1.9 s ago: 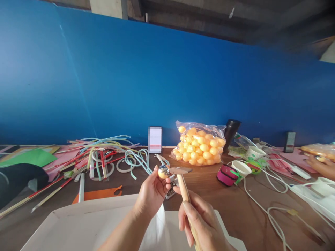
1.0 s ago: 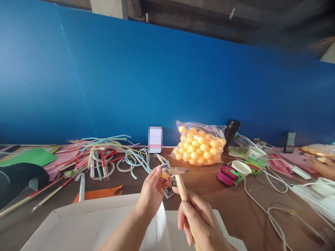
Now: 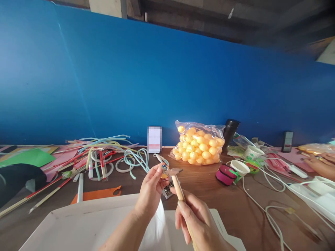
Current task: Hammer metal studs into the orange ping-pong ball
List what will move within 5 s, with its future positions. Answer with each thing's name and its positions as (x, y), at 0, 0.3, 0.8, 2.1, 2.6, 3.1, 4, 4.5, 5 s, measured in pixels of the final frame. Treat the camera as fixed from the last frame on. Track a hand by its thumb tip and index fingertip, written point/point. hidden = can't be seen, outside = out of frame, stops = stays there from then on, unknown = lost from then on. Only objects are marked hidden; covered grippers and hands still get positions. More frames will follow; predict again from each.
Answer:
wooden-handled hammer: (183, 206) (184, 206) (186, 207) (186, 206) (187, 207) (183, 206) (192, 206) (191, 208) (189, 203)
right hand: (182, 199)/(172, 190) (182, 198)/(172, 189) (183, 199)/(173, 189) (182, 198)/(173, 189) (183, 197)/(173, 188) (181, 199)/(171, 191) (187, 190)/(176, 184) (186, 185)/(174, 183) (186, 179)/(174, 177)

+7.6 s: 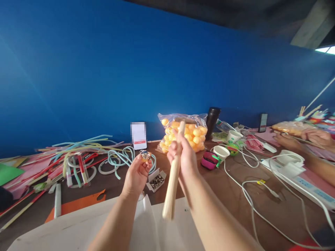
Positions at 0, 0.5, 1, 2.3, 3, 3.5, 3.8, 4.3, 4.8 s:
wooden-handled hammer: (175, 167) (190, 195) (197, 170) (198, 169) (198, 169) (198, 169) (199, 168) (185, 162) (168, 175)
white paper sheets: (183, 227) (183, 227) (183, 227) (186, 230) (198, 238) (200, 207) stops
right hand: (180, 131)/(173, 129) (173, 168)/(173, 170) (182, 165)/(182, 160) (197, 206)/(194, 192) (221, 215)/(225, 208) (206, 174)/(204, 170) (189, 166)/(190, 161) (177, 161)/(180, 161) (164, 167)/(161, 167)

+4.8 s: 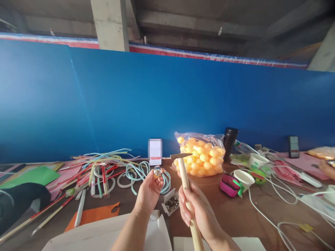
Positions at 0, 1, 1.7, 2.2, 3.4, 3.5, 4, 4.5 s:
wooden-handled hammer: (188, 199) (181, 204) (183, 203) (183, 204) (180, 204) stops
left hand: (154, 172)/(157, 171) (156, 172)/(160, 170) (156, 171)/(158, 171) (155, 171)/(158, 170) (155, 171)/(159, 171) (155, 171)/(159, 170) (155, 172)/(159, 168) (156, 171)/(157, 164)
right hand: (184, 189)/(180, 188) (177, 197)/(170, 182) (179, 192)/(172, 178) (178, 195)/(172, 179) (178, 198)/(171, 182) stops

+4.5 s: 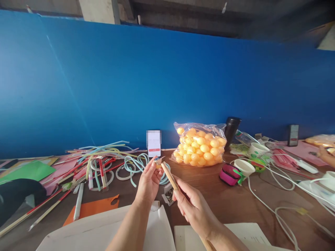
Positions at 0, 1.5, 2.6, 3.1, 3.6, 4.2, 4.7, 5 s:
studded orange ping-pong ball: (159, 163) (159, 163) (162, 163) (163, 164) (163, 165) stops
wooden-handled hammer: (181, 197) (185, 194) (185, 195) (187, 194) (187, 195) (189, 194) (193, 194) (194, 195)
left hand: (155, 163)/(156, 156) (155, 164)/(156, 154) (162, 165)/(159, 155) (163, 166)/(162, 155) stops
right hand: (176, 189)/(170, 175) (180, 185)/(173, 174) (180, 187)/(173, 174) (181, 185)/(176, 192) (181, 185)/(175, 184) (182, 183)/(179, 190) (186, 180)/(183, 192) (188, 179)/(184, 191)

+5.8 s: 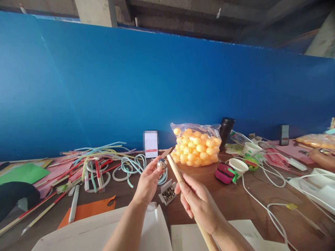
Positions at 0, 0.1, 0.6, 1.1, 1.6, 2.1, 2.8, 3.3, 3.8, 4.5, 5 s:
studded orange ping-pong ball: (162, 165) (162, 165) (161, 165) (159, 163) (156, 164) stops
wooden-handled hammer: (187, 194) (186, 194) (186, 194) (185, 194) (182, 196) stops
left hand: (161, 167)/(160, 157) (161, 167)/(160, 157) (160, 166)/(160, 156) (158, 165)/(158, 157) (153, 163)/(156, 162) (152, 162)/(155, 160) (151, 162)/(154, 162) (150, 162)/(155, 161) (150, 162)/(155, 161) (153, 162)/(155, 161) (153, 162)/(154, 161)
right hand: (179, 180)/(177, 193) (178, 181)/(177, 194) (179, 182)/(176, 194) (178, 183)/(175, 192) (176, 186)/(171, 187) (174, 188)/(167, 183) (174, 186)/(168, 187) (175, 186)/(171, 193) (174, 186)/(169, 188) (173, 186)/(167, 180) (174, 186)/(167, 180)

